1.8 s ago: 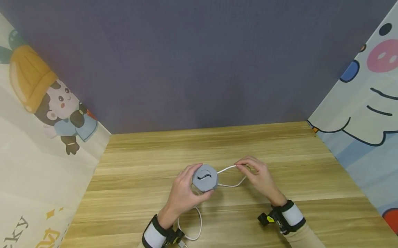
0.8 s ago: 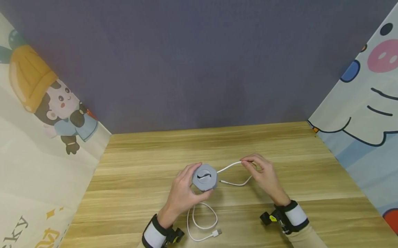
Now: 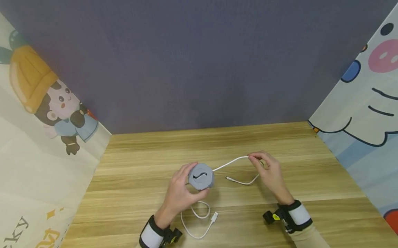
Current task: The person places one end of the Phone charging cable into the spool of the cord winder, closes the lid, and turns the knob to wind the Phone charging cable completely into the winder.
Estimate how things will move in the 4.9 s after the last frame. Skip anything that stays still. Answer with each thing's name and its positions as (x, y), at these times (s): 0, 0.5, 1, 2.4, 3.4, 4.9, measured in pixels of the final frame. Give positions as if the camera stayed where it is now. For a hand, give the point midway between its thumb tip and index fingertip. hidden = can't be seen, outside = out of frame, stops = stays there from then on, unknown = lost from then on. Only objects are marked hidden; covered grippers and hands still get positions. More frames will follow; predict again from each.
white phone charging cable: (229, 163) (230, 162) (231, 161) (223, 171) (223, 167) (226, 164)
right hand: (252, 159) (254, 157) (252, 156) (221, 175) (232, 168) (238, 164)

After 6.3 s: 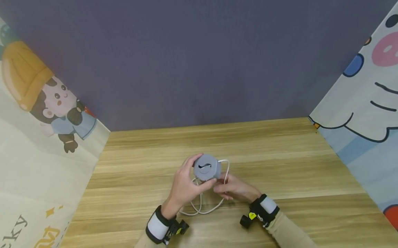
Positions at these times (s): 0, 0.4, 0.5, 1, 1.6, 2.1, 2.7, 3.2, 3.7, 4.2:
gray round cord winder: (207, 167) (204, 164) (199, 161) (185, 157) (163, 153) (148, 154) (145, 156) (142, 157) (140, 157) (145, 156)
white phone charging cable: (227, 172) (223, 172) (222, 172) (210, 179) (199, 172) (199, 170) (202, 172) (203, 171) (203, 171) (204, 165)
left hand: (210, 168) (207, 164) (203, 162) (187, 156) (162, 153) (148, 154) (144, 157) (140, 157) (139, 157) (143, 156)
right hand: (212, 189) (206, 191) (207, 189) (222, 186) (238, 179) (251, 172) (261, 174) (269, 173) (272, 170) (266, 164)

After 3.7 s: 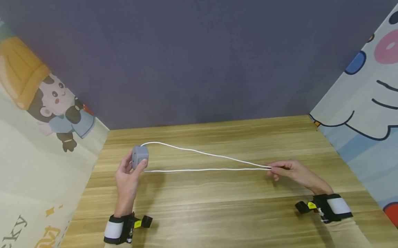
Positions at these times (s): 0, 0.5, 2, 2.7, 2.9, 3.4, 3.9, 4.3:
gray round cord winder: (140, 156) (145, 155) (209, 161) (219, 165) stops
white phone charging cable: (204, 169) (204, 164) (212, 140) (211, 144) (211, 146) stops
left hand: (139, 156) (143, 155) (210, 161) (220, 166) (223, 167) (222, 168) (220, 167) (224, 168)
right hand: (273, 169) (267, 163) (229, 145) (227, 141) (227, 140) (228, 142) (232, 145) (233, 146)

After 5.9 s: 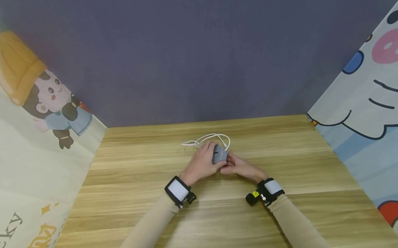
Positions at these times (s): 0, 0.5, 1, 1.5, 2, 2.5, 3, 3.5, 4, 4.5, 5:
gray round cord winder: (220, 155) (217, 151) (216, 151) (215, 155) (214, 160) (213, 160) (212, 161) (213, 161) (212, 161) (213, 159) (213, 154)
white phone charging cable: (210, 136) (213, 133) (215, 134) (215, 141) (215, 142) (215, 142) (214, 142) (215, 143) (216, 144) (216, 144) (227, 138)
left hand: (224, 153) (222, 148) (219, 151) (215, 156) (212, 160) (209, 162) (204, 162) (203, 156) (210, 157) (209, 150) (209, 146)
right hand: (222, 160) (216, 156) (218, 157) (219, 159) (219, 162) (218, 163) (218, 162) (217, 161) (213, 162) (214, 158) (216, 155)

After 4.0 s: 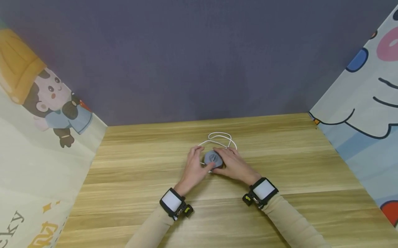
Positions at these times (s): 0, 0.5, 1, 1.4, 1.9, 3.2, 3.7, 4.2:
white phone charging cable: (217, 143) (217, 143) (228, 138) (226, 139) (225, 140) (219, 138) (218, 139) (214, 140)
left hand: (211, 156) (210, 149) (210, 145) (212, 148) (212, 152) stops

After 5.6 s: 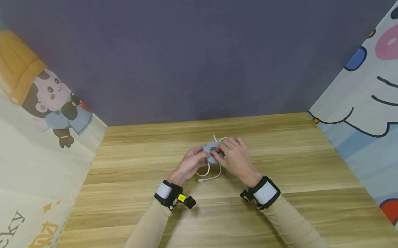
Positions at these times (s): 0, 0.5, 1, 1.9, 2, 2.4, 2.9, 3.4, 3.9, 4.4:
white phone charging cable: (208, 171) (209, 169) (217, 173) (218, 172) (218, 172) (219, 171) stops

